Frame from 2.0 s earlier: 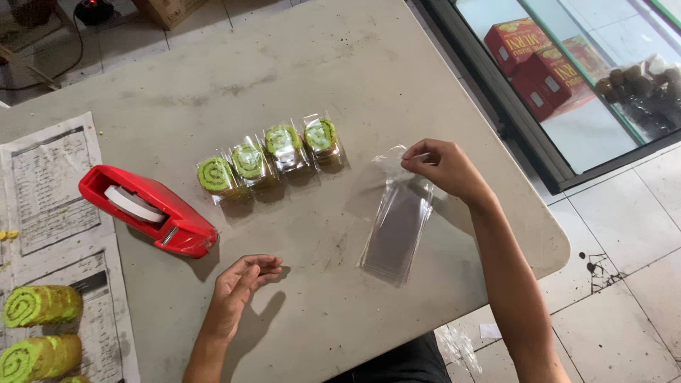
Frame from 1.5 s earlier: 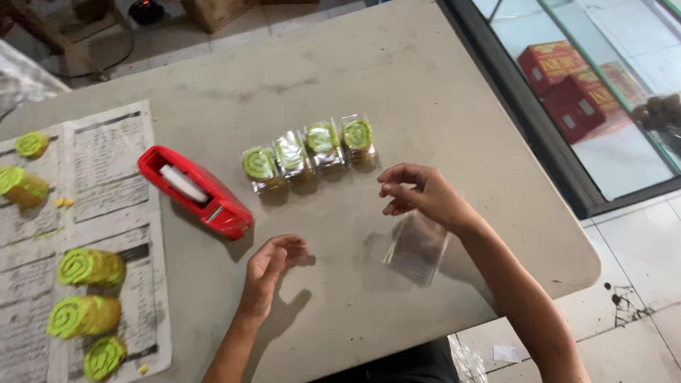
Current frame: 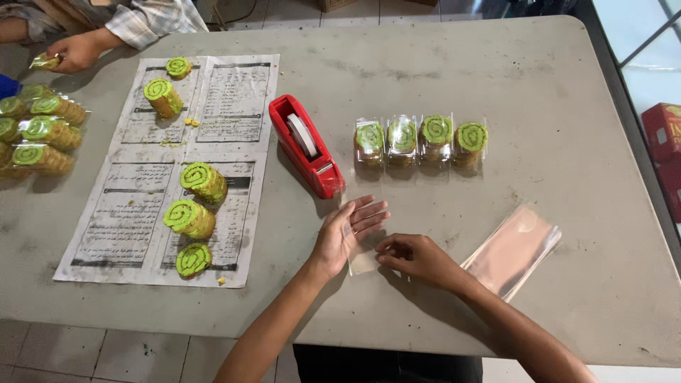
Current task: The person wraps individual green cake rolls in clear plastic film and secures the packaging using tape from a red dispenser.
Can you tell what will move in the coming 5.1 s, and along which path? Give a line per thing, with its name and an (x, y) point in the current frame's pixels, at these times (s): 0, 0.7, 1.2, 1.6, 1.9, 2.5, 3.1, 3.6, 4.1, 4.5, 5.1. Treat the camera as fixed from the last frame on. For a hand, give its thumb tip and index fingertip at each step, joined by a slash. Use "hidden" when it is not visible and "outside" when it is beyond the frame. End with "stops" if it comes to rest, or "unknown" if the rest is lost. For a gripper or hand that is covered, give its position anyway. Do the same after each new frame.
green cake roll slice: (194, 260) (194, 260) (194, 260) (194, 260) (192, 263) (265, 231) (372, 235) (399, 228) (398, 221) (387, 215) (399, 233)
clear plastic film sheet: (360, 234) (297, 287) (217, 349) (188, 353) (191, 352) (242, 308) (370, 245) (396, 230) (397, 220) (386, 213) (398, 228)
left hand: (352, 202)/(372, 196) (278, 265)/(300, 252) (187, 331)/(211, 309) (157, 340)/(185, 313) (160, 338)/(185, 313) (213, 287)/(240, 268) (345, 215)/(376, 221) (382, 205)/(402, 214) (389, 197)/(413, 202) (374, 193)/(400, 197) (392, 215)/(412, 215)
right hand: (379, 262)/(378, 253) (358, 256)/(355, 245) (224, 264)/(229, 247) (189, 269)/(211, 257) (186, 272)/(192, 250) (263, 243)/(270, 218) (377, 245)/(383, 217) (407, 249)/(410, 210) (408, 253)/(422, 203) (402, 264)/(395, 258) (411, 240)/(414, 234)

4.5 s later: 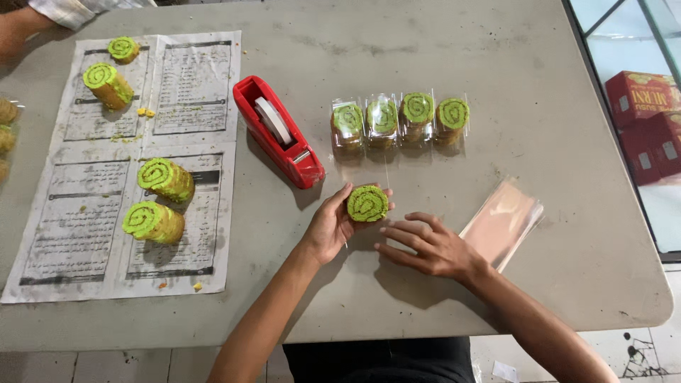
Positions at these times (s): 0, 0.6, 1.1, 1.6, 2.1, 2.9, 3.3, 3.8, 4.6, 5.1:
green cake roll slice: (367, 203) (381, 220) (386, 226) (391, 230) (392, 228) (390, 231) (386, 225) (384, 222) (389, 220) (389, 219)
clear plastic film sheet: (366, 202) (380, 216) (385, 222) (390, 225) (391, 224) (391, 226) (385, 223) (383, 221) (388, 220) (389, 219)
left hand: (353, 181)/(380, 183) (372, 203)/(393, 202) (380, 209)/(400, 204) (388, 210)/(401, 191) (391, 219)/(395, 213) (388, 213)/(390, 220) (380, 209)/(388, 212) (386, 206)/(392, 203) (369, 208)/(380, 194) (384, 219)/(384, 193)
right hand: (386, 253)/(379, 248) (394, 228)/(397, 222) (399, 214)/(404, 207) (398, 221)/(412, 185) (400, 223)/(404, 195) (401, 220)/(399, 212) (398, 226)/(392, 219) (394, 226)/(389, 215) (396, 227)/(402, 207) (398, 225)/(403, 198)

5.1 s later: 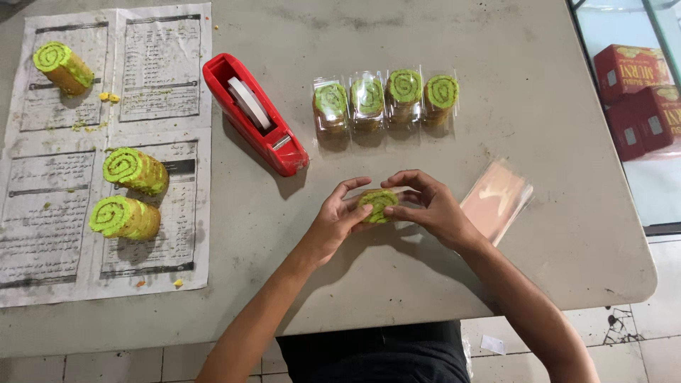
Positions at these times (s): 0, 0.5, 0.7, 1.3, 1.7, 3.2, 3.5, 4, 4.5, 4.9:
green cake roll slice: (377, 205) (375, 202) (376, 203) (372, 202) (305, 202) (287, 198) (286, 200) (288, 199) (311, 194) (358, 176)
clear plastic film sheet: (377, 205) (375, 202) (376, 202) (371, 202) (303, 202) (286, 197) (286, 198) (288, 198) (310, 194) (356, 176)
small piece of clear tape: hidden hidden hidden hidden hidden (281, 145) (277, 150) (295, 163) (351, 187) (375, 176)
left hand: (371, 206)/(370, 178) (368, 208)/(363, 177) (369, 206)/(368, 183) (364, 201)/(365, 191) (294, 206)/(295, 193) (276, 201)/(280, 188) (275, 203)/(279, 191) (279, 202)/(282, 192) (303, 197)/(304, 185) (353, 178)/(352, 163)
right hand: (386, 211)/(390, 183) (390, 210)/(392, 178) (390, 210)/(392, 180) (389, 207)/(389, 177) (351, 164)/(348, 158) (282, 147)/(289, 155) (277, 154)/(286, 162) (297, 165)/(300, 159) (357, 195)/(350, 181) (371, 197)/(380, 164)

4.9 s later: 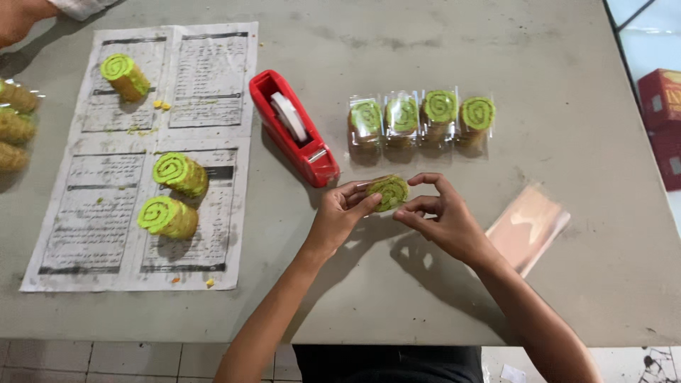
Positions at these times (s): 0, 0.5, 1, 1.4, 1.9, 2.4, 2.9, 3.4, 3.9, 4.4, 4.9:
green cake roll slice: (387, 194) (396, 197) (396, 197) (390, 196) (385, 194) (394, 191) (406, 191) (496, 110) (477, 108) stops
clear plastic film sheet: (385, 194) (397, 196) (396, 196) (389, 195) (385, 193) (394, 191) (405, 190) (495, 110) (477, 108) stops
left hand: (382, 195)/(382, 181) (393, 201)/(392, 186) (394, 204)/(391, 190) (386, 200)/(383, 187) (378, 195)/(378, 182) (389, 206)/(386, 193) (399, 213)/(394, 198) (389, 210)/(391, 197) stops
right hand: (400, 215)/(410, 184) (403, 204)/(418, 183) (398, 204)/(419, 181) (397, 211)/(416, 179) (411, 203)/(417, 173) (403, 198)/(403, 190) (422, 193)/(427, 183) (518, 112)/(521, 111) (492, 105)/(494, 105) (559, 106)/(556, 110) (560, 217)/(571, 194)

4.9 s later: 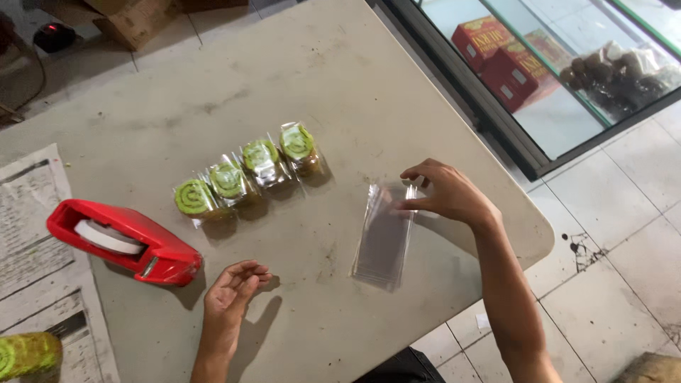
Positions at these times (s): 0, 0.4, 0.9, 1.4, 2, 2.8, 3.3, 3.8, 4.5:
clear plastic film sheet: hidden (386, 235) (385, 210) (329, 268) (266, 289) (217, 296) (193, 356) outside outside
left hand: (255, 280)/(256, 265) (254, 281)/(255, 265) (257, 280)/(260, 267) (225, 304)/(258, 260) (247, 298)/(267, 272) (190, 281)/(219, 259) (156, 342)/(192, 310) outside outside
right hand: (397, 208)/(402, 180) (404, 197)/(407, 188) (406, 177)/(405, 173) (327, 229)/(322, 216) (257, 252)/(254, 236) (257, 325)/(258, 314) (239, 310)/(237, 304) outside outside

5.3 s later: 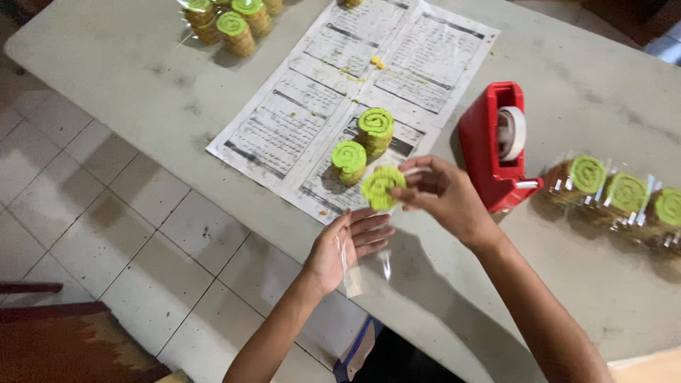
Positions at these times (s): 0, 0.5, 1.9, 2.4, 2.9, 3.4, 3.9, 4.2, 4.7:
green cake roll slice: (383, 187) (455, 249) (561, 265) (566, 289) (573, 296) (564, 302) (575, 299) (576, 311) (578, 294)
clear plastic film sheet: (362, 252) (448, 258) (557, 269) (574, 279) (584, 291) (576, 297) (585, 296) (588, 306) (584, 292)
left hand: (348, 208)/(377, 207) (442, 215)/(473, 227) (574, 239)/(596, 255) (570, 266)/(587, 275) (594, 280)/(613, 286) (586, 283)/(600, 268) (597, 294)/(592, 287) (594, 303)/(586, 299) (585, 286)/(584, 282)
right hand: (395, 200)/(399, 171) (472, 259)/(479, 235) (562, 331)/(564, 319) (587, 314)/(597, 308) (597, 304)/(607, 304) (583, 309)/(616, 281) (592, 303)/(614, 274) (616, 291)/(611, 282) (598, 308)/(603, 298)

